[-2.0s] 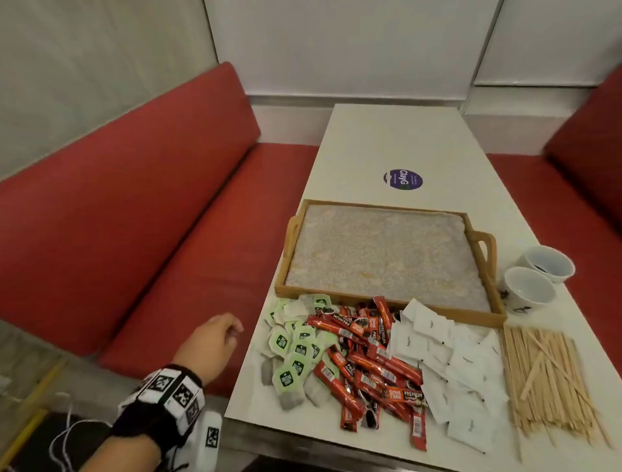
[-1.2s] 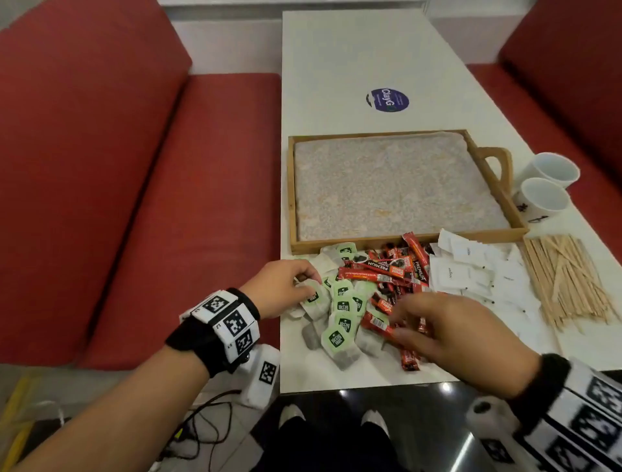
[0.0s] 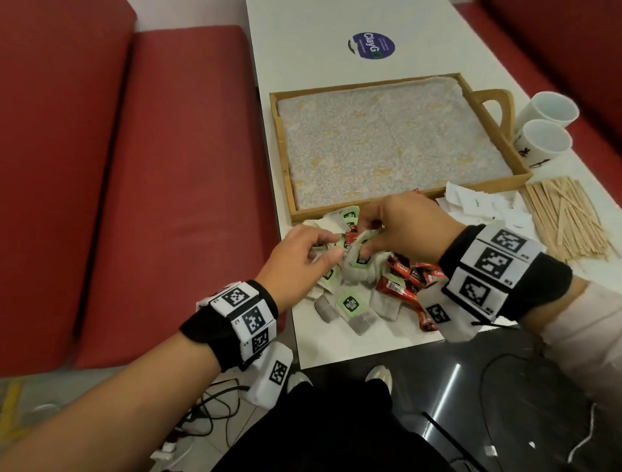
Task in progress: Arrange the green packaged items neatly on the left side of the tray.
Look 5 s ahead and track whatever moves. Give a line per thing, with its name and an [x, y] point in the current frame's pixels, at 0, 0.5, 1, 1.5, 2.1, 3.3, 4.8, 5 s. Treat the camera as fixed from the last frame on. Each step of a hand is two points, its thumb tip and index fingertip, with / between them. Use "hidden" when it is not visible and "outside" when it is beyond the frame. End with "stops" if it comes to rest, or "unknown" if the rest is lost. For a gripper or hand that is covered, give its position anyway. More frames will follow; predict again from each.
tea bag with green tag: hidden hidden hidden hidden hidden [327, 128] [281, 83] [280, 74]
tea bag with green tag: hidden hidden hidden hidden [282, 210] hidden [261, 105] [259, 105]
left hand: [341, 248]/[340, 238] [345, 217]/[346, 198] [308, 207]/[307, 189] [311, 187]/[325, 190] [281, 215]/[275, 196] [319, 142]/[315, 130] [256, 108]/[250, 91] [255, 106]/[248, 93]
right hand: [355, 256]/[364, 241] [340, 206]/[356, 180] [325, 268]/[314, 263] [316, 203]/[320, 193] [294, 311]/[302, 270] [332, 122]/[335, 121] [290, 84]/[286, 84] [286, 70]/[287, 69]

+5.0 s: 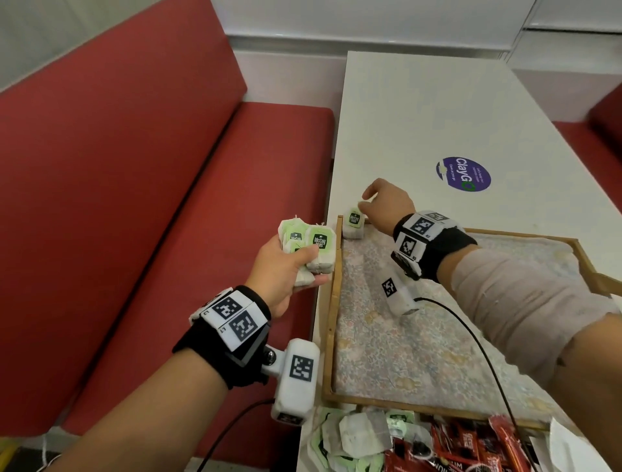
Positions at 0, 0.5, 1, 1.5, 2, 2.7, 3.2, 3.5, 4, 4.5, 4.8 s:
tea bag with green tag: [322, 247] [335, 239] [359, 231] [354, 233] [354, 232] [355, 230] stops
tea bag with green tag: hidden hidden [312, 240] [313, 245] [315, 240] [331, 223] [350, 220] [356, 250] [353, 245] [356, 240] [356, 240]
tea bag with green tag: hidden hidden hidden hidden hidden [315, 241] [302, 244] [301, 247] [302, 249] [317, 244] [330, 240]
left hand: [317, 248]/[313, 231] [332, 239]/[319, 222] [307, 231]/[298, 221] [308, 237]/[302, 227] [309, 237]/[303, 223] [328, 219]/[324, 207] [315, 221]/[305, 209] [313, 225]/[304, 214] [315, 229]/[307, 220] [312, 230]/[323, 217] [325, 228]/[319, 208]
right hand: [362, 200]/[363, 198] [332, 237]/[343, 225] [366, 228]/[365, 224] [356, 230]/[361, 218] [347, 253]/[345, 234] [320, 206]/[339, 221] [356, 208]/[360, 213] [358, 242]/[361, 242] [354, 238]/[362, 232] [348, 208]/[357, 210] [331, 234]/[342, 225]

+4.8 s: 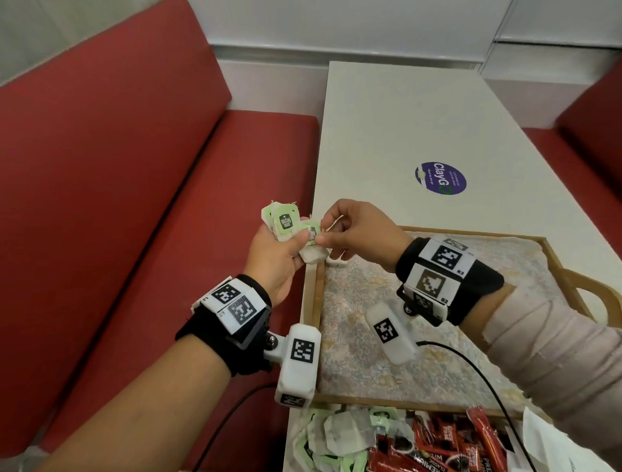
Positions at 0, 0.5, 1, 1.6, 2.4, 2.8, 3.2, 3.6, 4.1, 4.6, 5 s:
tea bag with green tag: [312, 243] [319, 244] [340, 257] [336, 259] stops
tea bag with green tag: [286, 222] [291, 225] [279, 225] [292, 236] [317, 230] [326, 222] [330, 210] [326, 214] [342, 253] [336, 272] [334, 267]
tea bag with green tag: hidden hidden hidden hidden [291, 224] [290, 229] [300, 229] [299, 228] [289, 236] stops
left hand: [307, 232]/[301, 213] [313, 234]/[304, 212] [300, 224]/[291, 214] [272, 212]/[303, 215] [305, 224]/[306, 213] [310, 232]/[299, 220] [319, 236]/[313, 221] [319, 237]/[315, 218] [305, 235]/[298, 228] [306, 239]/[298, 231] [295, 227]/[298, 227]
right hand: [312, 238]/[323, 228] [319, 246]/[327, 246] [344, 262]/[353, 262] [335, 247]/[352, 238] [321, 232]/[332, 236] [331, 222]/[336, 225] [334, 213]/[340, 215] [330, 216]/[333, 218] [347, 252]/[354, 256] [337, 276]/[346, 264] [324, 281]/[341, 260]

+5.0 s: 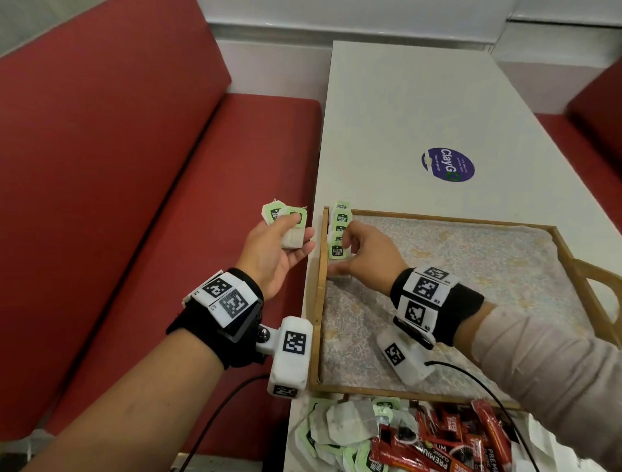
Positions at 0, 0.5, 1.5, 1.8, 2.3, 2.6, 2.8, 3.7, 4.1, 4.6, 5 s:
tea bag with green tag: [294, 227] [308, 219] [339, 273] [340, 272] [338, 274] [339, 268] stops
tea bag with green tag: [273, 213] [284, 207] [292, 213] [293, 213] [306, 215] [318, 214] [325, 215] [338, 280] [337, 282] [340, 289] [340, 289]
left hand: [298, 214]/[300, 213] [299, 216]/[310, 200] [292, 210]/[303, 206] [293, 209]/[303, 206] [307, 213]/[310, 214] [320, 213]/[321, 215] [328, 225]/[328, 217] [331, 275]/[329, 247] [329, 277]/[324, 252] [321, 355]/[321, 336] [317, 398]/[331, 380]
right hand: [327, 269]/[345, 248] [327, 214]/[330, 231] [339, 276]/[347, 275] [335, 272]/[354, 257] [335, 285]/[333, 266] [325, 229]/[333, 233] [340, 219]/[343, 226] [338, 286]/[352, 264] [333, 293]/[338, 278] [351, 362]/[356, 353] [325, 468]/[326, 404]

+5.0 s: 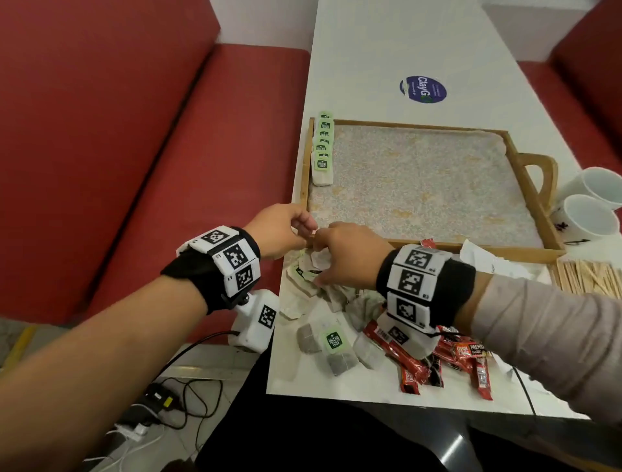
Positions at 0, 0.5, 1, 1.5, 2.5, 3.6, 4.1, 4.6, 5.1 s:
tea bag with green tag: hidden hidden hidden hidden [346, 191] [322, 158] [317, 158] [315, 140] [315, 140]
tea bag with green tag: hidden hidden hidden hidden hidden [291, 119] [293, 122] [307, 116] [325, 150]
small bunch of tea bags: hidden hidden [327, 222] [306, 221] [318, 197] [269, 127] [271, 130] [280, 124] [266, 121]
left hand: [304, 243]/[314, 228] [299, 255]/[310, 239] [348, 259]/[345, 219] [319, 223]/[324, 221] [341, 190]/[349, 186] [292, 132]/[285, 119] [294, 135]/[288, 122] [311, 129]/[299, 119] [287, 114]/[279, 110]
right hand: [310, 279]/[311, 246] [331, 242]/[322, 238] [333, 214]/[336, 216] [340, 270]/[325, 251] [331, 187]/[330, 177] [329, 184]/[335, 170] [320, 182]/[334, 172] [303, 147]/[322, 136] [331, 177]/[341, 163]

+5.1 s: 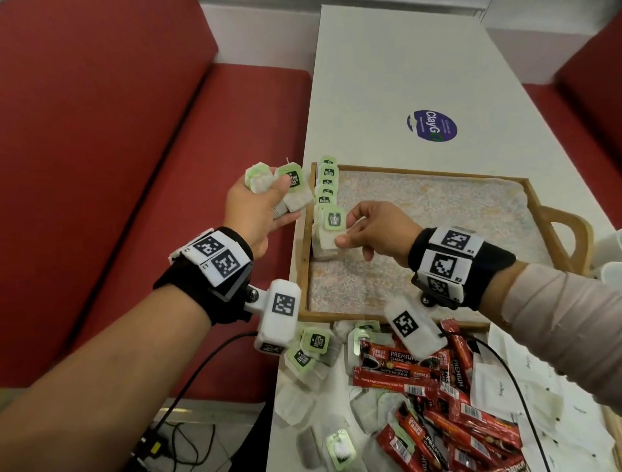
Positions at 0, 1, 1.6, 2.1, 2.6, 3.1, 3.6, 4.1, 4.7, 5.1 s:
tea bag with green tag: [331, 228] [320, 248] [322, 240] [322, 240] [322, 240] [322, 240] [322, 240] [322, 240] [322, 240] hidden
tea bag with green tag: [294, 187] [299, 191] [320, 206] [324, 262] stops
small bunch of tea bags: [261, 183] [267, 184] [283, 194] [278, 195] [281, 198] [288, 206] [303, 196] [312, 202] [320, 202] [317, 205]
left hand: [286, 175]/[278, 171] [292, 182]/[285, 174] [307, 190]/[297, 185] [301, 188]/[290, 181] [296, 179]/[291, 182] [278, 179]/[297, 185] [287, 183]/[325, 187] [299, 186]/[326, 197] [318, 206]/[319, 181] [327, 189]/[332, 199]
right hand: [336, 244]/[348, 228] [327, 267]/[327, 253] [326, 210]/[331, 213] [331, 265]/[334, 265] [326, 260]/[334, 246] [321, 275]/[318, 249] [286, 189]/[309, 189] [301, 188]/[320, 188] [331, 201]/[332, 199] [323, 193]/[326, 186]

